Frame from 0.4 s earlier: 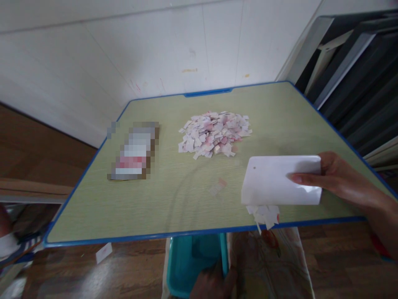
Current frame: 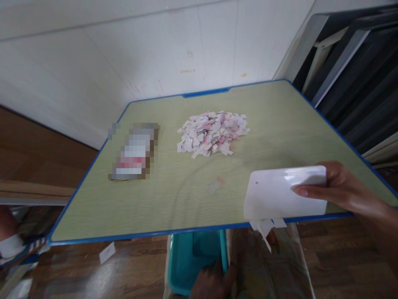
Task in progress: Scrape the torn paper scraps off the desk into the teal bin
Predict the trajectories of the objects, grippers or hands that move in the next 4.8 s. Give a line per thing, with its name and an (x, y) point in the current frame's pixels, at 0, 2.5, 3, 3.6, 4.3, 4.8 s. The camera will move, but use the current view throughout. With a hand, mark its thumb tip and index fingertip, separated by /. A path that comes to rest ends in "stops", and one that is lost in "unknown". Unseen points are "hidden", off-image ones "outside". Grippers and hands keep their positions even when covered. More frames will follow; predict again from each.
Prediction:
white plastic scraper: (285, 193) (243, 171) (217, 192) (213, 198) (209, 204) (209, 206)
small bunch of pink and pale paper scraps: (216, 184) (214, 191) (193, 220) (191, 227) (188, 234) hidden
right hand: (299, 196)/(307, 197) (252, 172)/(259, 182) (228, 190)/(248, 201) (224, 197)/(241, 205) (222, 204)/(241, 210) (223, 209)/(242, 213)

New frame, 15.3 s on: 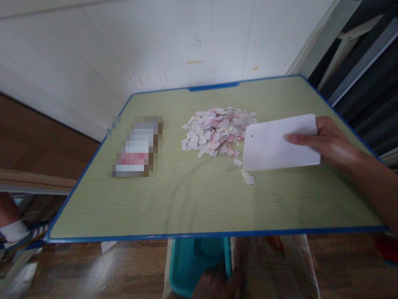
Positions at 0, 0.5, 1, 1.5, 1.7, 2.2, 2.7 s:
white plastic scraper: (281, 144) (282, 138) (282, 147) (283, 179) (282, 182) (283, 166) (272, 141)
small bunch of white paper scraps: (247, 176) (247, 176) (250, 183) (271, 228) (274, 233) hidden hidden
right hand: (288, 140)/(287, 137) (290, 136)/(289, 133) (289, 144)/(287, 141) (294, 172)/(286, 168) (294, 174)/(286, 171) (292, 157)/(288, 153) (281, 140)/(278, 136)

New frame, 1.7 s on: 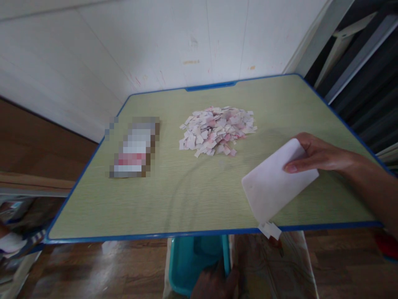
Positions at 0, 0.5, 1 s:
white plastic scraper: (279, 179) (279, 164) (268, 139)
right hand: (290, 172)/(282, 169) (287, 155)/(284, 151) (277, 138)/(274, 134)

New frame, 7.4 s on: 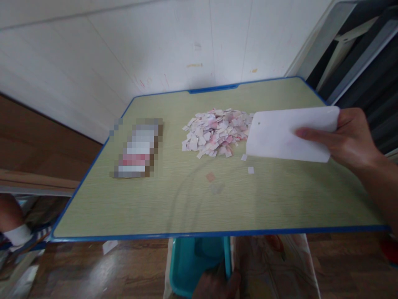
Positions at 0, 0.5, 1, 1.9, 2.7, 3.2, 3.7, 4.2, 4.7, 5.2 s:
white plastic scraper: (291, 134) (296, 141) (295, 159) (292, 177) (298, 182) (289, 149) (276, 143) (277, 141) (267, 150) (245, 170)
pair of white paper scraps: (251, 169) (253, 177) (261, 199) (268, 224) (277, 230) hidden hidden hidden hidden hidden
right hand: (298, 137)/(299, 132) (302, 140)/(303, 135) (302, 158)/(304, 155) (304, 170)/(305, 168) (311, 172)/(308, 162) (298, 147)/(293, 142) (285, 142)/(281, 141) (287, 140)/(284, 136) (277, 151)/(276, 150) (258, 171)/(259, 176)

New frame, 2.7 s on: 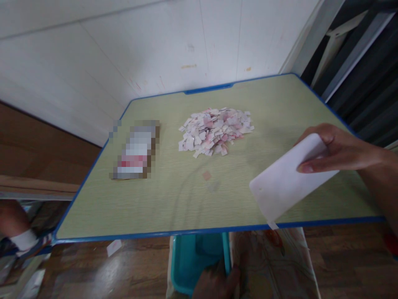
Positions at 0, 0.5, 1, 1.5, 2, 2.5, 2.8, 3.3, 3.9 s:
white plastic scraper: (292, 177) (282, 145) (270, 139) (270, 137) (262, 147) (240, 167) (244, 153) (235, 169) (228, 187)
pink and grey paper scraps: (208, 179) (208, 179) (208, 179) (208, 179) (208, 179) (208, 179) (208, 179) (204, 193) (197, 215)
right hand: (304, 167)/(301, 157) (290, 142)/(286, 138) (279, 138)/(275, 137) (280, 136)/(277, 132) (272, 147)/(271, 146) (252, 168)/(254, 172) (254, 151)/(251, 153) (247, 170)/(257, 178) (241, 188)/(257, 196)

